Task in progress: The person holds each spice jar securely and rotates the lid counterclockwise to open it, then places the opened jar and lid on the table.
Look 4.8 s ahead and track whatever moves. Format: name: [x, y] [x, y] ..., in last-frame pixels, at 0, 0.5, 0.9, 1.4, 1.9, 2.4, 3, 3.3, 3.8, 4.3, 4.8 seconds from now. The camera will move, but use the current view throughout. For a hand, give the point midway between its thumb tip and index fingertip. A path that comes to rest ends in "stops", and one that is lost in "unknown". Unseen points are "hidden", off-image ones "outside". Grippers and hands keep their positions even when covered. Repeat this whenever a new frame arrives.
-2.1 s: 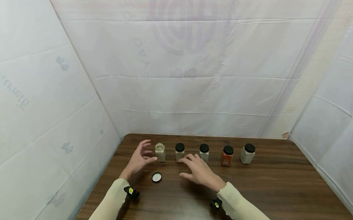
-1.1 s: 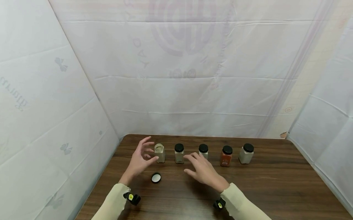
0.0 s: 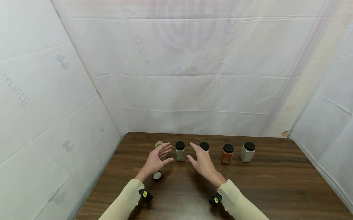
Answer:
left hand: [168, 152] [171, 152] [174, 151] [176, 151] stops
right hand: [184, 150] [180, 147] [180, 147] [180, 146] [179, 146] stops

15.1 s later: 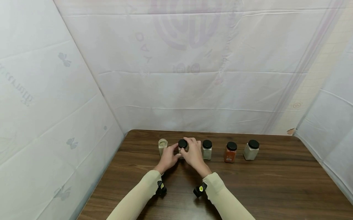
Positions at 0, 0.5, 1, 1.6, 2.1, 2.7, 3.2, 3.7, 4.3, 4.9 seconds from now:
black spice jar lid with white liner: [183, 144] [183, 143] [182, 142] [183, 142] [184, 143] [186, 144] [186, 144] [188, 145] stops
right hand: [178, 143] [178, 143] [178, 142] [178, 142] [178, 143] [181, 145] [181, 144] [183, 145] [182, 144] [185, 146]

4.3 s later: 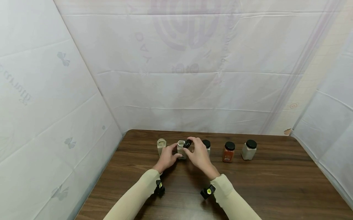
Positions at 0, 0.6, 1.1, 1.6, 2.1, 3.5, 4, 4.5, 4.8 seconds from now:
black spice jar lid with white liner: [188, 144] [188, 145] [189, 145] [191, 147] [191, 149] [186, 158] [183, 164] [181, 169] [179, 170]
right hand: [181, 144] [183, 146] [184, 146] [187, 147] [187, 150] [182, 160] [179, 165] [177, 170] [175, 172]

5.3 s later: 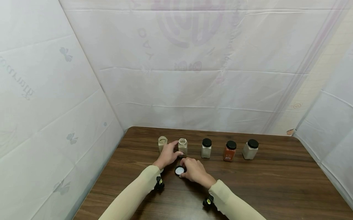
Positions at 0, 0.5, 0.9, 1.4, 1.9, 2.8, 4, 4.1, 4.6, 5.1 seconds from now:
right hand: [175, 173] [175, 173] [175, 173] [175, 173] [175, 173] [175, 168] [180, 167] [181, 166] [186, 166] [190, 166]

